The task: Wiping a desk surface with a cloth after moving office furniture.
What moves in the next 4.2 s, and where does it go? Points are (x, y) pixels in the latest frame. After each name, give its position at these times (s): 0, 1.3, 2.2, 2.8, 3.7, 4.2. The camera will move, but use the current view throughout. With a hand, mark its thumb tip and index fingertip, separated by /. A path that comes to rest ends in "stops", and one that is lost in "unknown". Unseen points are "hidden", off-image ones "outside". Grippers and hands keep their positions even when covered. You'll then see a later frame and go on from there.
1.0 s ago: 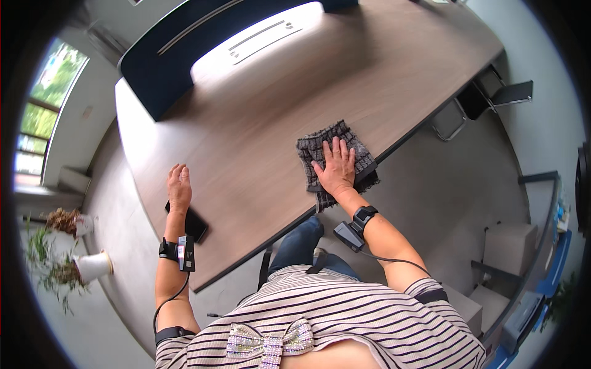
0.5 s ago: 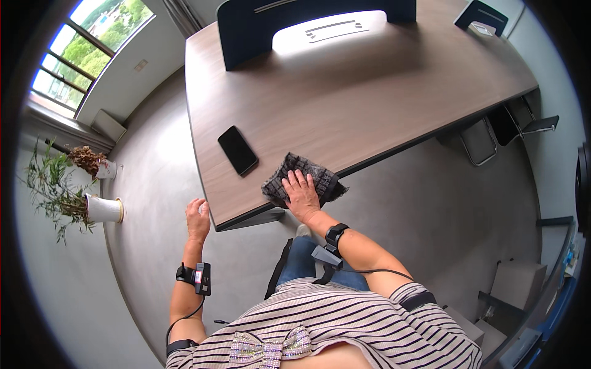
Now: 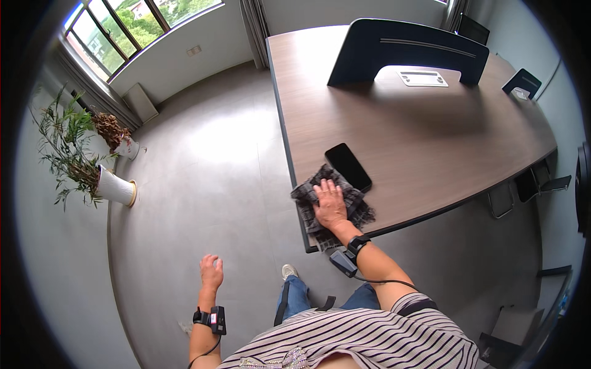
dark gray checked cloth: (331, 205) (412, 173) (369, 165) (408, 228) (327, 123) (358, 123)
black smartphone: (349, 167) (428, 159) (420, 68) stops
left hand: (220, 261)/(216, 257) (164, 217)/(164, 217) (229, 109)/(230, 109) (200, 144)/(200, 147) (232, 144)/(233, 142) (306, 114)/(308, 110)
right hand: (316, 204)/(317, 187) (412, 156)/(430, 162) (356, 153)/(374, 146) (418, 229)/(407, 252) (336, 102)/(334, 108) (384, 139)/(391, 143)

